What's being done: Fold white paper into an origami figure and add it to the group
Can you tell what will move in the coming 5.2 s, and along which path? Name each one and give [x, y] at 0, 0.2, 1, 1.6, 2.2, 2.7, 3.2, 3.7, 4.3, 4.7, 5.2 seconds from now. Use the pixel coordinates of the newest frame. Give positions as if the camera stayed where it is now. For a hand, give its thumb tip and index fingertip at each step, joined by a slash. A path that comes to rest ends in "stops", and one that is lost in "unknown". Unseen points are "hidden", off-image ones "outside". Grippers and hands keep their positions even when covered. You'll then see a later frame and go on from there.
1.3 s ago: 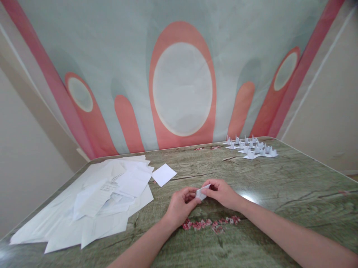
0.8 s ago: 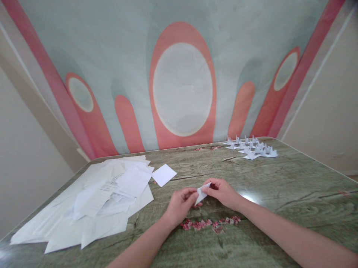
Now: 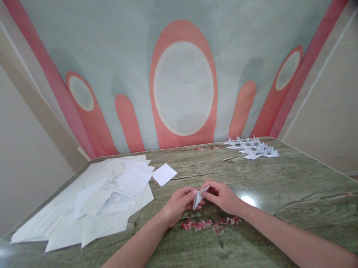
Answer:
partly folded white origami figure: [199, 197] [199, 197] [199, 196] [198, 196] [200, 191] [200, 189] [200, 192] [200, 196] [201, 201] [199, 201] [198, 197]
left hand: [197, 191]/[202, 195] [198, 191]/[202, 194] [206, 206]/[202, 197] [205, 204]/[197, 196] [202, 195]/[202, 196] [200, 194]/[199, 193] [201, 199]/[198, 198] [196, 200]/[199, 198] [194, 201]/[201, 199] [195, 202]/[203, 199] [199, 201]/[203, 202]
right hand: [203, 194]/[202, 194] [203, 195]/[202, 194] [204, 198]/[202, 195] [204, 195]/[204, 199] [203, 190]/[207, 197] [202, 193]/[205, 197] [201, 196]/[205, 199] [204, 198]/[201, 198] [205, 200]/[200, 199] [205, 201]/[200, 200] [203, 201]/[202, 203]

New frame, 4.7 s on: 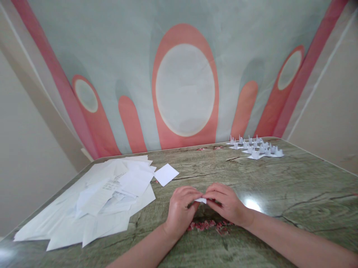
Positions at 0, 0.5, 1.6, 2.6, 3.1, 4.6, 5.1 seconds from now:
partly folded white origami figure: [201, 200] [200, 196] [204, 205] [194, 189] stops
left hand: [197, 202]/[206, 198] [201, 201]/[206, 202] [207, 208]/[203, 216] [199, 195]/[200, 197] [198, 193]/[200, 195] [200, 194]/[197, 202] [198, 191]/[198, 199]
right hand: [207, 201]/[202, 200] [205, 200]/[205, 202] [205, 195]/[208, 202] [204, 198]/[205, 204] [203, 197]/[208, 203] [200, 200]/[208, 210] [200, 201]/[210, 212]

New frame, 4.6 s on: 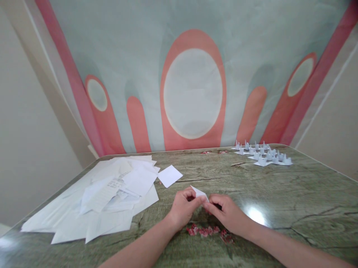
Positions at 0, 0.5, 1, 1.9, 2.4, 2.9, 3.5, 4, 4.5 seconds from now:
partly folded white origami figure: [200, 194] [201, 194] [208, 202] [208, 194] [208, 193] [208, 193] [205, 195] [205, 197] [205, 194]
left hand: [205, 198]/[201, 205] [203, 195]/[202, 203] [206, 199]/[206, 208] [205, 200]/[203, 199] [203, 197]/[205, 197] [203, 198]/[205, 196] [202, 197]/[201, 193] [204, 199]/[204, 194] [202, 197]/[205, 187]
right hand: [205, 205]/[213, 215] [205, 205]/[215, 217] [210, 199]/[212, 204] [212, 191]/[211, 196] [211, 190]/[210, 195] [211, 189]/[210, 195] [209, 194]/[209, 201] [209, 194]/[209, 204] [210, 191]/[210, 200]

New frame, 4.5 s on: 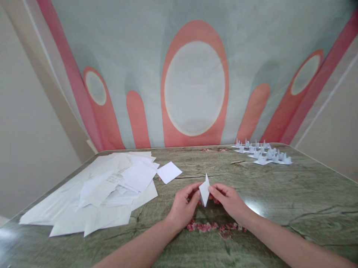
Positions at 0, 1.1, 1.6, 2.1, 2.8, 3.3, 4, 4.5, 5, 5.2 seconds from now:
partly folded white origami figure: [205, 191] [200, 188] [201, 188] [202, 188] [206, 191] [207, 191] [207, 193] [206, 196] stops
left hand: [201, 193]/[204, 184] [199, 189]/[200, 188] [201, 192]/[201, 185] [206, 202]/[204, 186] [208, 207]/[209, 190] [207, 205]/[209, 190] [205, 199]/[209, 192] [204, 195]/[208, 195] [204, 195]/[200, 188] [206, 196]/[203, 193]

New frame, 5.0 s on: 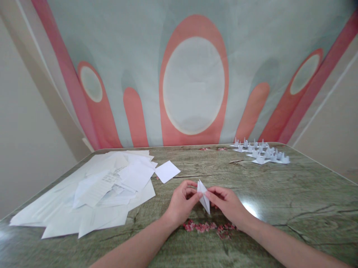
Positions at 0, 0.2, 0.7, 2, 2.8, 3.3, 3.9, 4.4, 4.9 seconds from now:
left hand: [203, 194]/[198, 188] [204, 196]/[202, 193] [201, 191]/[199, 194] [200, 190]/[201, 192] [202, 197]/[204, 192] [202, 198]/[206, 195] [205, 197]/[201, 192] [203, 194]/[198, 189] [203, 193]/[196, 189]
right hand: [206, 194]/[203, 197] [206, 195]/[206, 200] [202, 200]/[209, 210] [207, 196]/[206, 208] [206, 197]/[202, 197] [206, 198]/[201, 194] [206, 196]/[204, 197] [204, 199]/[203, 201] [203, 199]/[204, 207]

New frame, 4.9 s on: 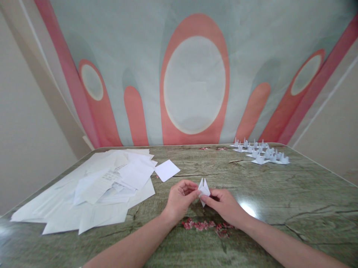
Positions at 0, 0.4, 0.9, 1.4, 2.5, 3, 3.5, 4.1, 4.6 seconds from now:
partly folded white origami figure: [204, 191] [203, 190] [201, 193] [199, 192] [200, 191] [202, 201] stops
left hand: [202, 192]/[196, 188] [201, 191]/[195, 188] [204, 194]/[204, 195] [202, 190]/[201, 193] [202, 190]/[200, 189] [204, 196]/[202, 199] [206, 196]/[205, 199] stops
right hand: [203, 198]/[203, 205] [202, 200]/[205, 208] [201, 204]/[204, 211] [202, 205]/[207, 213] [201, 204]/[208, 211] [208, 192]/[209, 200] [210, 191]/[205, 187] [209, 193]/[206, 190] [211, 194]/[206, 188]

